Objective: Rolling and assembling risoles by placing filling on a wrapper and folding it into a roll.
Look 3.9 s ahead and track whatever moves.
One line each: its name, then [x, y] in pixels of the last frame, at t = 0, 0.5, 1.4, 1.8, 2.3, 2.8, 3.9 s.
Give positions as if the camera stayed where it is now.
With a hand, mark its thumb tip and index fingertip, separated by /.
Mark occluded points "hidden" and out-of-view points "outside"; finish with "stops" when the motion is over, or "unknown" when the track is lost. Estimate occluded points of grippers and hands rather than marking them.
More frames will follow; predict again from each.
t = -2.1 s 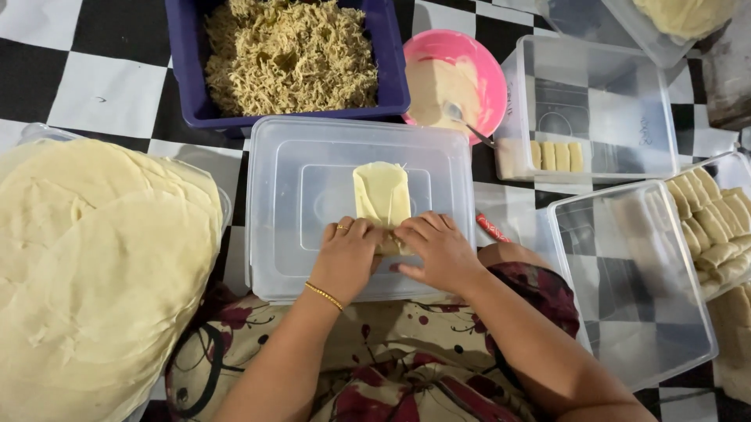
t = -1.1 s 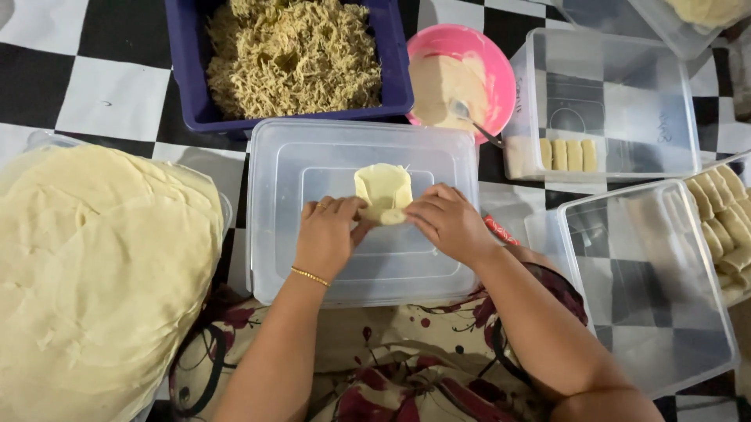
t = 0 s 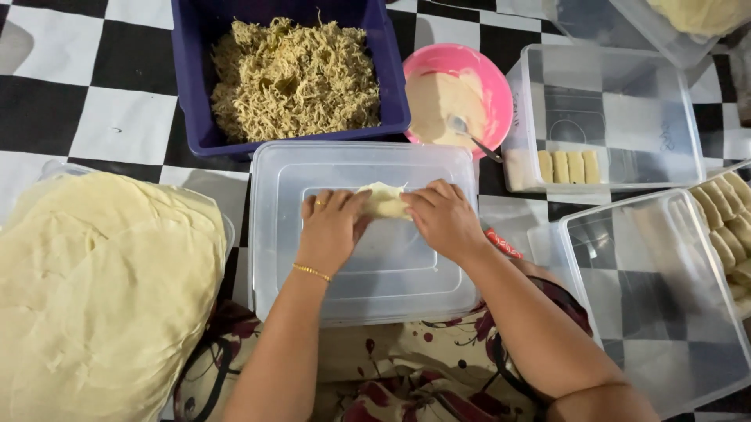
pale yellow risole roll: [385, 203] [386, 189] [489, 353] [539, 344] [663, 338] [577, 360] hidden
left hand: [369, 217]/[365, 195] [368, 201]/[368, 179] [415, 319]/[489, 296] [515, 384]/[557, 324] [453, 349]/[450, 314] [393, 326]/[393, 308] [89, 366]/[15, 385]
right hand: [407, 208]/[405, 199] [403, 198]/[396, 179] outside/[505, 332] [532, 368]/[530, 303] [656, 341]/[654, 332] [579, 366]/[576, 349] [553, 323]/[566, 302]

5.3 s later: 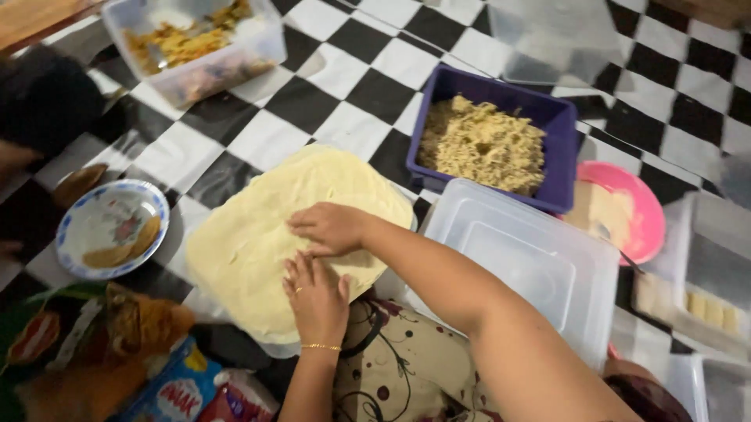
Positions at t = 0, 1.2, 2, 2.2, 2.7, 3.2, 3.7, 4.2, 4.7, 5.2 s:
thin pale yellow risole wrapper: [338, 240] [350, 248] [390, 238] [392, 233] [346, 230] [389, 149] [517, 306] [567, 356] [579, 339] [551, 296]
left hand: [346, 280]/[315, 256] [333, 284]/[316, 258] [406, 271]/[403, 260] [395, 257]/[394, 253] [311, 224]/[315, 221] [336, 129]/[340, 123] [513, 340]/[491, 298] [560, 330]/[558, 329] [560, 304]/[554, 303] [514, 312]/[518, 307]
right hand: [306, 252]/[294, 231] [341, 233]/[344, 233] [423, 236]/[409, 233] [415, 224]/[404, 211] [379, 233]/[369, 221] [420, 168]/[409, 148] [542, 294]/[522, 258] [611, 355]/[603, 351] [624, 328]/[609, 319] [569, 327]/[564, 317]

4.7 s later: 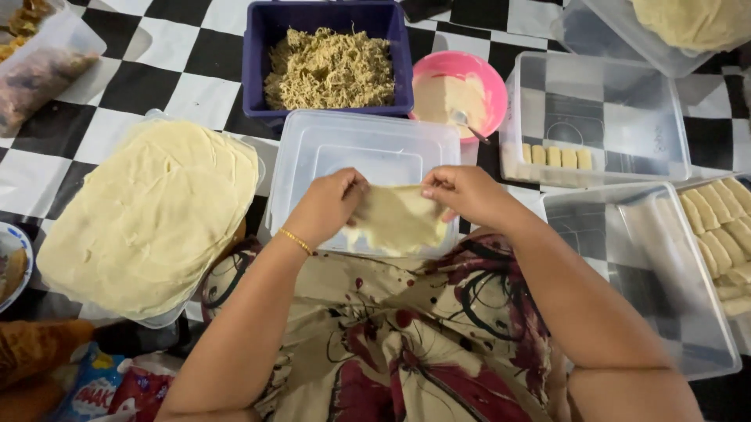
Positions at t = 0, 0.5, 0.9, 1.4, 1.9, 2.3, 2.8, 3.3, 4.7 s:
thin pale yellow risole wrapper: [397, 217] [378, 187] [368, 205] [370, 213] [371, 210] [375, 196] stops
portion of shredded filling: hidden hidden hidden hidden hidden hidden [367, 53] [372, 60] [370, 202]
left hand: [362, 190]/[366, 191] [344, 213]/[348, 207] [348, 253]/[346, 235] [349, 232]/[344, 208] [351, 203]/[348, 189] [315, 130]/[314, 122] [312, 125]/[311, 114] [312, 123]/[312, 113] [361, 194]/[358, 188]
right hand: [430, 193]/[424, 191] [401, 211]/[399, 204] [389, 234]/[389, 229] [343, 178]/[344, 174] [359, 175]/[362, 172] [377, 93]/[375, 89] [369, 65]/[368, 57] [368, 73]/[375, 67] [378, 208]/[372, 199]

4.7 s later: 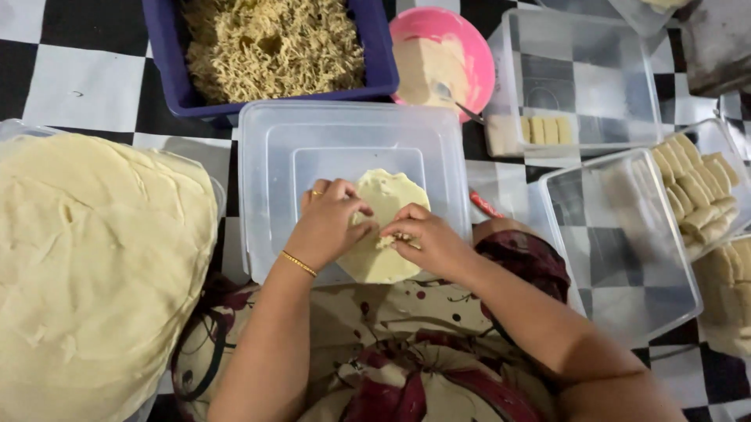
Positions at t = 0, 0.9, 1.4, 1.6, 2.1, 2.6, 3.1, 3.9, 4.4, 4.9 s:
metal spoon: [454, 102] [454, 102] [454, 102] [454, 102] [454, 102] [454, 102] [454, 102] [454, 102] [454, 102] [467, 80]
left hand: [371, 227]/[365, 219] [388, 245]/[378, 240] [381, 243]/[376, 234] [395, 245]/[392, 235] [374, 226]/[368, 223] [342, 194]/[339, 192] [395, 240]/[391, 235] [352, 221]/[352, 213] [370, 229]/[375, 229] [333, 184]/[348, 172]
right hand: [395, 244]/[385, 232] [412, 241]/[407, 229] [414, 246]/[404, 230] [415, 244]/[414, 239] [434, 196]/[432, 188] [413, 168]/[409, 157] [431, 237]/[430, 229] [347, 159]/[353, 157] [432, 174]/[424, 168] [480, 87]/[481, 90]

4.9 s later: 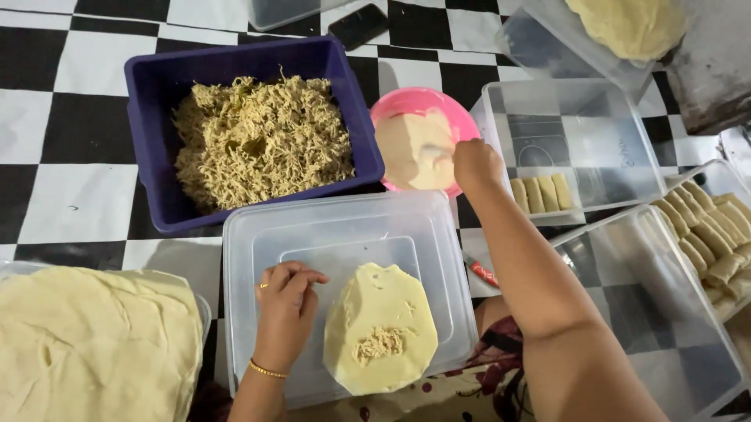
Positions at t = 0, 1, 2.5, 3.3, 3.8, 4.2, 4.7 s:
thin pale yellow risole wrapper: [380, 328] [380, 328] [380, 328] [356, 324] [359, 321] [362, 321] [369, 313]
metal spoon: [446, 155] [419, 166] [434, 185] stops
left hand: [311, 294]/[326, 282] [306, 293]/[319, 281] [320, 314]/[312, 314] [326, 352]/[326, 341] [333, 365]/[336, 354] [315, 378]/[311, 370] [350, 375]/[356, 360]
right hand: [460, 161]/[462, 162] [433, 171]/[433, 174] [421, 284]/[420, 273] [375, 346]/[373, 342] [360, 377]/[352, 355] [346, 385]/[331, 374] [418, 355]/[417, 350]

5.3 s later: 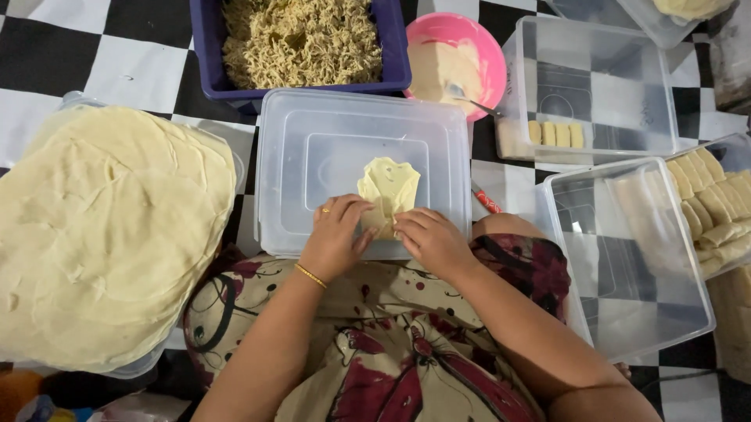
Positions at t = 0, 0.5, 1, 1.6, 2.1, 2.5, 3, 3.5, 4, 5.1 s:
thin pale yellow risole wrapper: [387, 199] [388, 201] [389, 201] [392, 200] [393, 199] [390, 199] [388, 199] [388, 200] [386, 200] [389, 174]
left hand: [374, 234]/[374, 208] [383, 254]/[387, 216] [400, 265]/[399, 230] [401, 266]/[401, 231] [397, 265]/[399, 229] [380, 253]/[382, 216] [388, 258]/[391, 227] [385, 254]/[386, 213] [373, 234]/[373, 215] [372, 192]/[375, 173]
right hand: [402, 231]/[394, 225] [411, 215]/[405, 204] [423, 208]/[409, 206] [428, 201]/[411, 177] [419, 210]/[410, 203] [412, 202]/[412, 182] [411, 188]/[413, 187] [413, 189]/[407, 187] [394, 241]/[392, 216] [400, 195]/[395, 177]

